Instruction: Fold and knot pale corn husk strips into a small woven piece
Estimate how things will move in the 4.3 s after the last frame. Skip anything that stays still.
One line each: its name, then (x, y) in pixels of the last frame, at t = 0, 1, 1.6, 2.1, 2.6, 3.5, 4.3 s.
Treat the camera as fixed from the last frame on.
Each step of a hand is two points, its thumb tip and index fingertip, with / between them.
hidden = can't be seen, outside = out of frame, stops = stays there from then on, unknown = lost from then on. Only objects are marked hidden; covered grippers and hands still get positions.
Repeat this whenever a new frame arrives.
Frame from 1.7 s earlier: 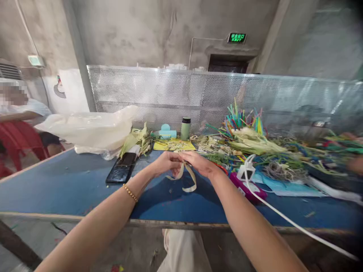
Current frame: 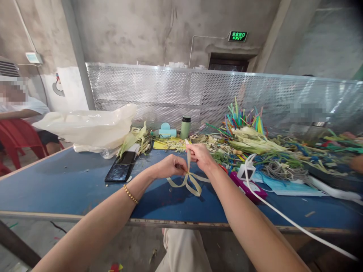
pale corn husk strip piece: (188, 173) (184, 161) (189, 156) (192, 158) stops
bunch of green corn husks: (135, 139) (135, 139) (135, 139) (135, 139) (137, 137) (147, 139) (146, 140)
left hand: (187, 177)/(187, 177) (183, 159)/(183, 158) (184, 158)/(187, 155) (132, 141)/(127, 140) (128, 142)/(128, 141) (155, 144)/(152, 144) (118, 154)/(107, 154)
right hand: (185, 146)/(190, 151) (179, 152)/(180, 157) (185, 144)/(189, 149) (186, 143)/(189, 147) (187, 144)/(189, 148) (187, 145)/(188, 148) (184, 147)/(185, 150)

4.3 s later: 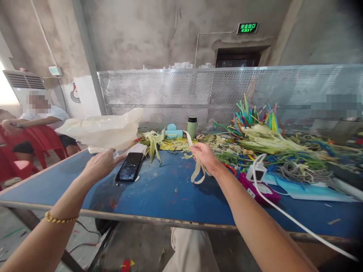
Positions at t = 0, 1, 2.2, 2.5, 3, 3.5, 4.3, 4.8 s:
pale corn husk strip piece: (197, 161) (188, 165) (186, 167) (186, 166) (190, 158) (190, 164) (196, 171) (184, 156)
black smartphone: (130, 167) (134, 162) (112, 158) (111, 159) stops
left hand: (126, 155)/(117, 155) (140, 166)/(130, 150) (124, 155)/(102, 144) (136, 152)/(126, 138) (192, 155)/(189, 160) (189, 162)/(186, 169) (195, 171)/(196, 175) (186, 152)/(186, 153)
right hand: (189, 147)/(191, 151) (186, 158)/(189, 161) (187, 162)/(190, 165) (186, 158)/(190, 161) (187, 147)/(189, 151) (188, 147)/(190, 153) (202, 142)/(207, 146) unknown

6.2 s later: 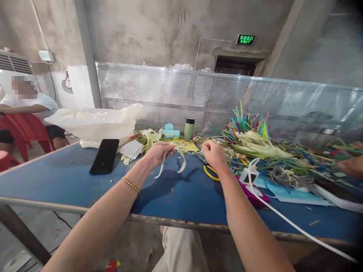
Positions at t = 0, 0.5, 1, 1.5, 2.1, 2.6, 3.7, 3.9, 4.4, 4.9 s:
pale corn husk strip piece: (175, 152) (177, 153) (177, 155) (174, 153) (176, 160) (181, 157) (178, 157) (179, 155) (181, 155) (183, 157)
left hand: (175, 148)/(175, 148) (180, 150)/(177, 150) (180, 153)/(176, 155) (176, 148)/(173, 148) (178, 146)/(174, 147) (182, 150)/(177, 149) (178, 149)/(176, 149) (180, 148)/(178, 151) (181, 153)/(180, 154) (184, 151)/(179, 154)
right hand: (203, 147)/(201, 150) (179, 153)/(182, 158) (180, 157)/(181, 159) (187, 151)/(185, 152) (175, 155)/(179, 159) (180, 149)/(182, 154) (177, 154)/(178, 155) (177, 151)/(178, 155) (179, 150)/(182, 155) (180, 150)/(181, 156)

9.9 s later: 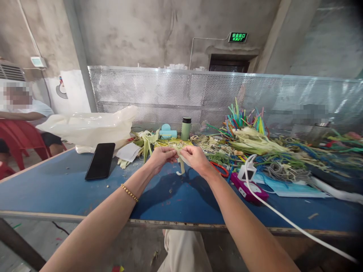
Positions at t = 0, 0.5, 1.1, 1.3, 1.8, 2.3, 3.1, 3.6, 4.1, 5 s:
pale corn husk strip piece: (180, 156) (180, 156) (180, 159) (180, 159) (177, 153) (172, 155) (181, 152) (182, 152) (182, 159) (180, 160)
left hand: (180, 152)/(178, 155) (179, 155)/(178, 156) (182, 154)/(177, 159) (182, 155)/(176, 158) (173, 147)/(171, 149) (169, 147)/(165, 148) (178, 153)/(175, 157) (181, 154)/(177, 158) (173, 151)/(173, 153) (174, 152)/(175, 155)
right hand: (180, 150)/(182, 157) (177, 152)/(182, 158) (178, 154)/(180, 159) (178, 154)/(181, 160) (177, 156)/(179, 160) (173, 159)/(173, 157) (184, 147)/(185, 152) (185, 147)/(187, 151) (178, 156)/(176, 155) (177, 154)/(175, 154)

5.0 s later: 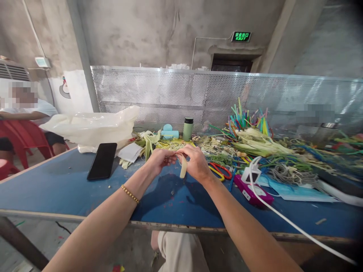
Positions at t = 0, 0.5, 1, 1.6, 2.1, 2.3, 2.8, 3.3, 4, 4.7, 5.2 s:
pale corn husk strip piece: (182, 161) (181, 162) (180, 160) (183, 159) (183, 160) (182, 156) (180, 153) (181, 160) (180, 157) (177, 158) (182, 160)
right hand: (179, 155)/(177, 155) (178, 155)/(176, 159) (176, 154)/(178, 162) (177, 151)/(181, 154) (179, 150)/(185, 157) (184, 146)/(184, 156) (184, 149)/(182, 152) (180, 154)/(182, 157) (182, 150)/(182, 157) (179, 155)/(179, 160) (178, 161)/(179, 163)

